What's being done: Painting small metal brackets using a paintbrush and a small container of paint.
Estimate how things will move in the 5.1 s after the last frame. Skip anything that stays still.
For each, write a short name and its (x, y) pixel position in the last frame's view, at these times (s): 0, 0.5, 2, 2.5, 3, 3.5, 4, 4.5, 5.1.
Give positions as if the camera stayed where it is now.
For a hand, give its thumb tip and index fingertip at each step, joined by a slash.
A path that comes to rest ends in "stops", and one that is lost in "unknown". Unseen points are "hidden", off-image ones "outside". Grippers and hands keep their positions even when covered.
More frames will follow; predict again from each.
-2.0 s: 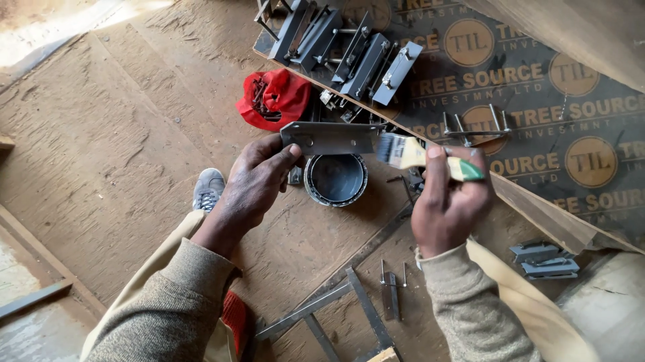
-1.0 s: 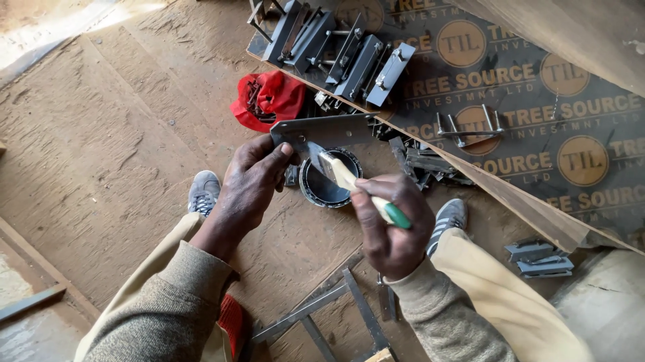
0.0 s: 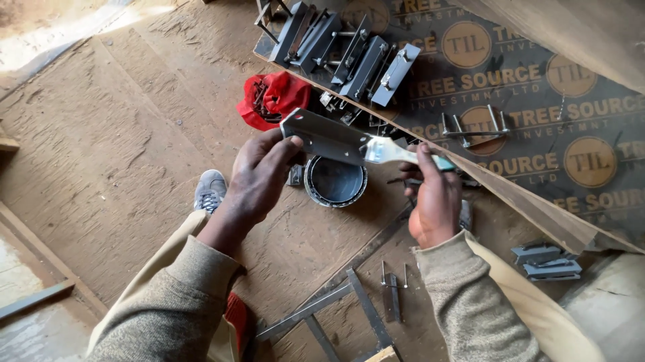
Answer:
grey metal angle bracket: (326, 137) (333, 135) (393, 175) (382, 194) (364, 200) (339, 213) (286, 183) (273, 166) (275, 161)
paintbrush with green-tipped handle: (400, 154) (394, 155) (394, 168) (378, 172) (380, 181) (374, 186) (356, 183) (343, 177) (340, 181)
left hand: (303, 136)/(309, 153) (308, 131)/(299, 144) (382, 175)/(370, 167) (370, 196)/(358, 171) (345, 190)/(342, 206) (329, 208)/(328, 225) (279, 191)/(270, 207) (267, 183)/(261, 200) (273, 183)/(268, 201)
right hand: (423, 147)/(411, 152) (422, 154)/(405, 153) (422, 168)/(405, 165) (404, 170)/(392, 171) (399, 175)/(389, 176) (390, 179)/(383, 181) (359, 180)/(360, 179) (339, 178)/(341, 174) (339, 188)/(341, 184)

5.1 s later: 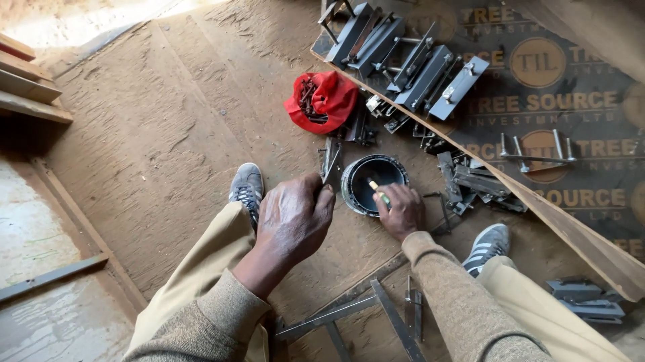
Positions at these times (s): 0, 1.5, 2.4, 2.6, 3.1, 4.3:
grey metal angle bracket: (331, 167) (392, 185) (380, 161) (375, 161) (382, 175) (390, 179)
paintbrush with green-tipped handle: (377, 190) (498, 167) (463, 180) (423, 224) (475, 188) (437, 223)
left hand: (327, 189)/(318, 206) (361, 199)/(357, 217) (346, 174)/(344, 189) (340, 172)/(337, 189) (351, 181)/(350, 197) (356, 185)/(354, 200)
right hand: (375, 197)/(378, 193) (539, 159)/(514, 164) (472, 192)/(469, 182) (439, 238)/(429, 227) (502, 191)/(483, 187) (474, 223)/(455, 220)

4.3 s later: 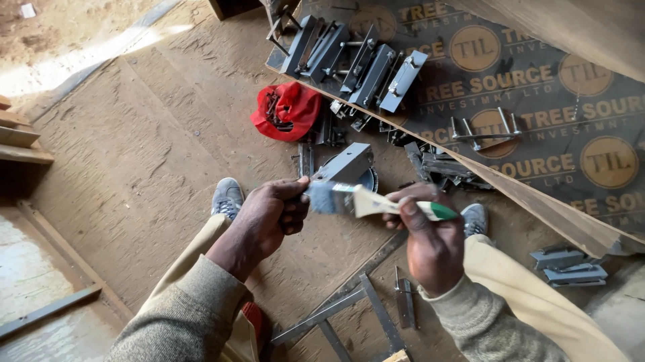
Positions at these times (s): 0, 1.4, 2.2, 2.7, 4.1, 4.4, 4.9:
grey metal angle bracket: (339, 171) (339, 174) (355, 170) (361, 167) (368, 187) (367, 196) (368, 185)
paintbrush with green-tipped handle: (378, 204) (437, 171) (437, 165) (416, 207) (404, 200) (419, 181) (423, 196)
left hand: (309, 181)/(308, 195) (304, 178)/(300, 194) (319, 186)/(312, 202) (333, 193)/(335, 202) (347, 204)/(345, 213) (350, 202)/(346, 212) (344, 199)/(343, 209)
right hand: (408, 199)/(395, 199) (469, 159)/(455, 163) (467, 157)/(450, 163) (424, 205)/(420, 206) (419, 192)/(412, 195) (458, 165)/(436, 173) (449, 180)/(435, 185)

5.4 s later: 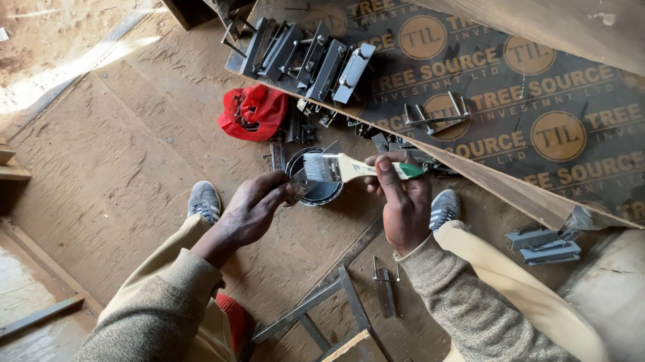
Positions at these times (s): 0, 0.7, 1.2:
grey metal angle bracket: (310, 179) (316, 167) (306, 152)
left hand: (291, 183)/(295, 194) (291, 181)/(293, 193) (280, 170)/(285, 186)

